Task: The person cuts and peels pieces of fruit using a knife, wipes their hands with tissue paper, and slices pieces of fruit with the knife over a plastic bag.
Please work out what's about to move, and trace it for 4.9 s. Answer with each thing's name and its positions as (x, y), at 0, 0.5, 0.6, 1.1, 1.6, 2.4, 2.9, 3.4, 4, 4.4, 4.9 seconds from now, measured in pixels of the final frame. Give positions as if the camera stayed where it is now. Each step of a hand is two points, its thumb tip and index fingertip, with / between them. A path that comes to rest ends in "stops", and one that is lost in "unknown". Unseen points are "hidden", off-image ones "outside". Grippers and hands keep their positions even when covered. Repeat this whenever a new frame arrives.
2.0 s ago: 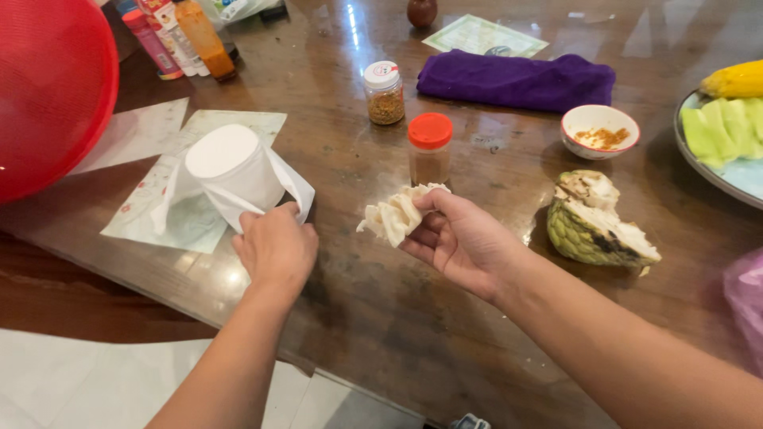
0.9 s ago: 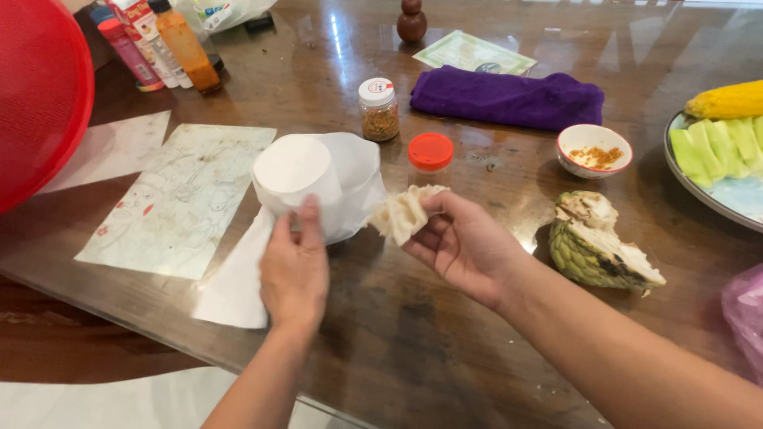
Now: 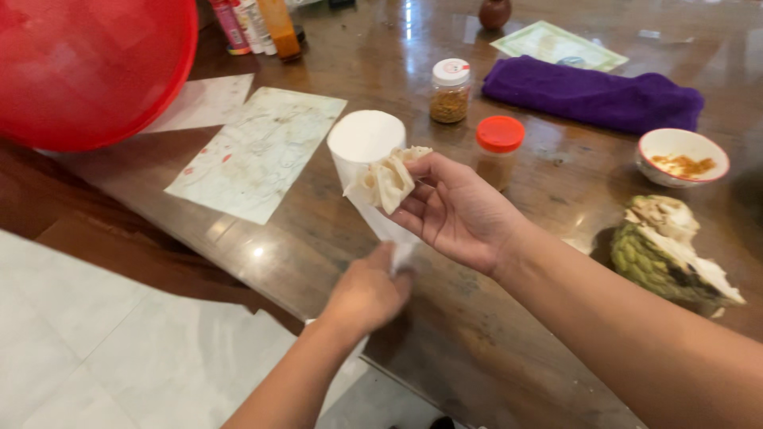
piece of white tissue: (393, 242) (404, 281) (405, 276) (386, 268) (288, 270) (326, 278) (356, 287) (479, 167) (569, 177) (607, 181) (661, 177)
peeled piece of soursop flesh: (386, 179) (327, 232) (331, 229) (345, 223) (342, 216) (342, 225) (382, 233) (579, 181) outside outside outside
left hand: (404, 266)/(388, 247) (412, 285)/(406, 270) (405, 285)/(405, 278) (372, 277)/(385, 263) (375, 273)/(368, 278) (416, 301)/(405, 300) (365, 110)/(356, 114) (480, 99)/(473, 88) (523, 177)/(511, 173) (587, 181)/(579, 178) (597, 183)/(588, 182)
right hand: (415, 161)/(398, 167) (340, 212)/(328, 214) (344, 209)/(332, 211) (362, 206)/(345, 214) (359, 203)/(343, 212) (361, 209)/(345, 226) (406, 209)/(375, 215) (617, 160)/(586, 160) outside outside outside

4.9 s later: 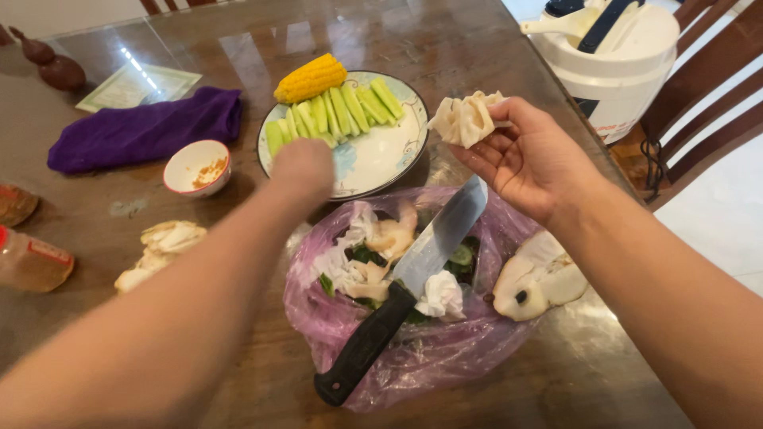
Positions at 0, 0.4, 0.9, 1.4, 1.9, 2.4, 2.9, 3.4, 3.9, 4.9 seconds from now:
piece of white tissue: (370, 141) (398, 126) (423, 144) (471, 118) (489, 111) (467, 178) (478, 138) (478, 114) (466, 158) (462, 159)
peeled piece of soursop flesh: (465, 119) (468, 118) (499, 114) (557, 107) (550, 116) (542, 113) (556, 104) (549, 108) (526, 112) (493, 119)
patterned plate of cucumber and corn: (343, 135) (344, 137) (370, 130) (419, 117) (415, 117) (416, 141) (412, 128) (413, 128) (425, 124) (421, 126)
left hand: (320, 168)/(320, 168) (384, 140)/(392, 138) (404, 154)/(406, 153) (450, 127)/(451, 127) (471, 129)/(475, 123) (447, 177)/(462, 171) (462, 154)/(475, 149) (464, 124)/(467, 127) (454, 176)/(438, 186) (369, 172)/(374, 166)
right hand: (494, 107)/(472, 113) (499, 107)/(480, 114) (530, 104)/(511, 111) (593, 99)/(569, 104) (583, 106)/(563, 114) (574, 105)/(552, 111) (590, 99)/(566, 105) (580, 103)/(559, 105) (556, 105)/(539, 110) (518, 111)/(506, 115)

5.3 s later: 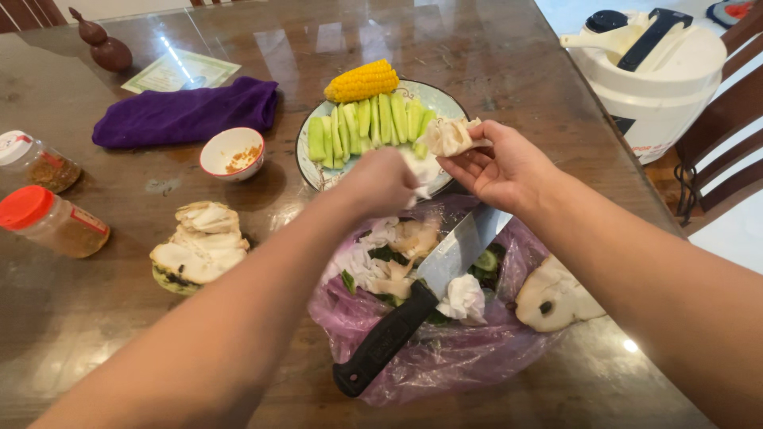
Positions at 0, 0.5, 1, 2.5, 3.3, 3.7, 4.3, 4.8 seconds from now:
piece of white tissue: (422, 174) (363, 183) (413, 183) (391, 133) (403, 177) (403, 179) (403, 178) (388, 189)
peeled piece of soursop flesh: (449, 136) (454, 135) (452, 134) (474, 119) (485, 117) stops
left hand: (401, 198)/(407, 193) (343, 177)/(345, 180) (385, 185)/(394, 180) (381, 149)/(375, 129) (383, 154)/(388, 154) (385, 159)/(387, 157) (387, 159)/(389, 155) (368, 181)/(373, 177)
right hand: (473, 131)/(463, 133) (476, 130)/(465, 133) (476, 130)/(466, 133) (498, 114)/(482, 118) (511, 113)/(494, 116) (507, 119)/(492, 122) stops

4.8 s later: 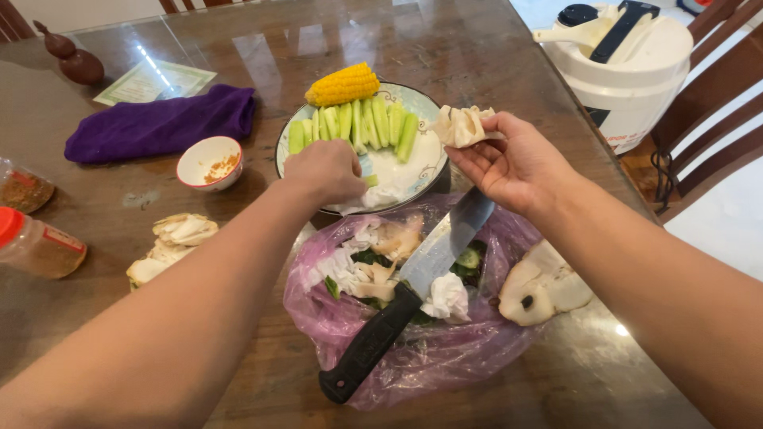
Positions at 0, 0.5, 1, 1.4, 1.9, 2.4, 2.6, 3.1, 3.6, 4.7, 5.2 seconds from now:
piece of white tissue: (377, 197) (377, 197) (377, 197) (421, 176) (412, 176) (417, 185) (342, 160) (283, 183) (296, 200) (447, 273) (417, 298)
peeled piece of soursop flesh: (463, 125) (461, 128) (460, 127) (469, 122) (484, 117) (480, 116) (413, 137) (343, 172) (343, 177) (339, 181) (339, 181)
cucumber stick: (368, 181) (340, 176) hidden hidden hidden hidden hidden hidden hidden hidden hidden
left hand: (351, 188)/(356, 185) (350, 161)/(340, 158) (374, 162)/(371, 165) (432, 180)/(408, 190) (400, 185)/(387, 179) (398, 187)/(411, 177) (345, 163)/(354, 154) (283, 175)/(288, 165) (296, 175)/(308, 170) (409, 254)/(438, 229) (387, 291)/(432, 270)
right hand: (485, 119)/(468, 124) (482, 122)/(465, 127) (485, 122)/(468, 127) (493, 118)/(476, 122) (508, 114)/(489, 117) (506, 109)/(495, 110) (441, 124)/(436, 126) (371, 159)/(369, 160) (377, 169)/(383, 163) (522, 153)/(397, 219) (546, 194)/(438, 204)

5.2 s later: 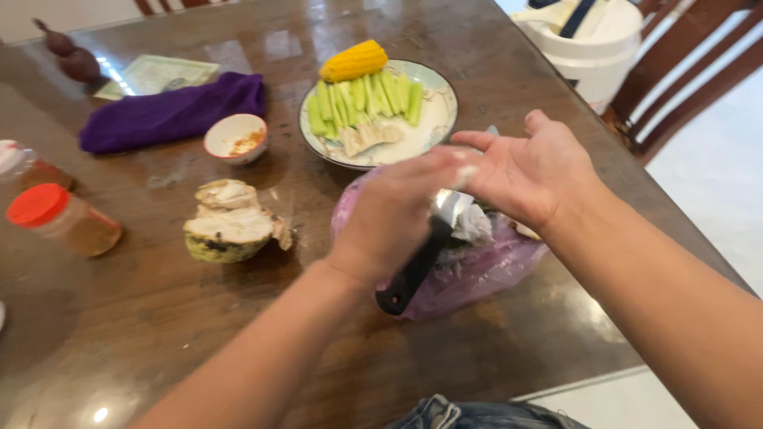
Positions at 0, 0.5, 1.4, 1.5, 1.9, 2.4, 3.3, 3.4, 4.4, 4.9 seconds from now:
piece of white tissue: (463, 174) (418, 161) (414, 198) (406, 200) (388, 204) (366, 209) stops
black-handled kitchen knife: (434, 232) (434, 232) (434, 232) (434, 232) (434, 232) (424, 216) (447, 227) (448, 231) (456, 209) (479, 213)
soursop slice with black seed: (527, 230) (527, 230) (527, 230) (527, 230) (527, 230) (527, 230) (534, 184) stops
pink plastic bag of scraps: (453, 256) (453, 256) (453, 256) (453, 256) (453, 256) (433, 222) (425, 221) stops
left hand: (424, 197)/(461, 172) (416, 165)/(443, 151) (438, 190)/(456, 176) (417, 185)/(433, 176) (404, 197)/(415, 169) (432, 253)/(418, 205) (459, 237)/(447, 235) (454, 243)/(442, 241) (468, 216)/(462, 184) (485, 224)/(492, 168)
right hand: (535, 115)/(447, 139) (518, 125)/(418, 154) (515, 112)/(476, 136) (507, 122)/(484, 140) (483, 178)/(477, 186) (459, 278)/(460, 251) (553, 180)/(580, 192) (541, 177)/(571, 179) (559, 164)/(552, 163) (554, 165)/(549, 166)

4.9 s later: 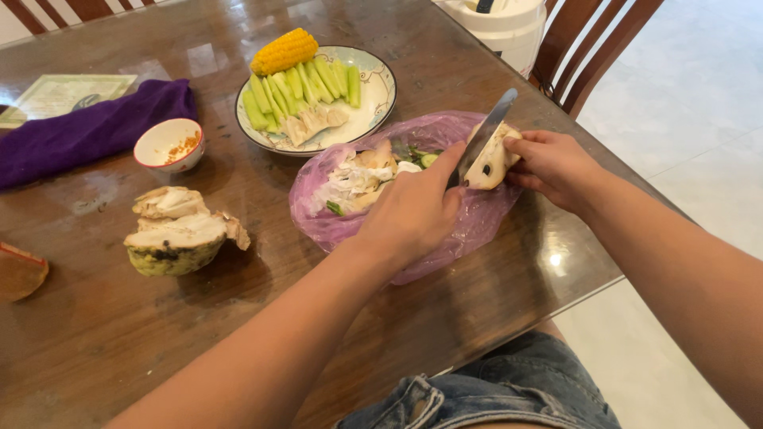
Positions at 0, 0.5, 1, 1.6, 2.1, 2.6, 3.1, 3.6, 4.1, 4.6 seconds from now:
black-handled kitchen knife: (457, 176) (466, 166) (471, 167) (435, 198) (394, 177) (388, 168) (374, 151) (431, 175) (452, 187) (452, 192)
left hand: (458, 195)/(457, 142) (451, 207)/(460, 155) (454, 217)/(462, 165) (434, 211)/(428, 161) (402, 188)/(392, 144) (409, 208)/(379, 147) (390, 179)/(373, 142) (431, 194)/(425, 145) (446, 212)/(429, 205) (452, 219)/(427, 215)
right hand: (509, 138)/(504, 140) (508, 141)/(507, 141) (507, 139)/(506, 139) (497, 142)/(499, 147) (494, 149)/(506, 125) (468, 199)/(466, 186) (429, 213)/(440, 217) (496, 141)/(505, 147) (502, 145)/(513, 147) (500, 141)/(504, 142)

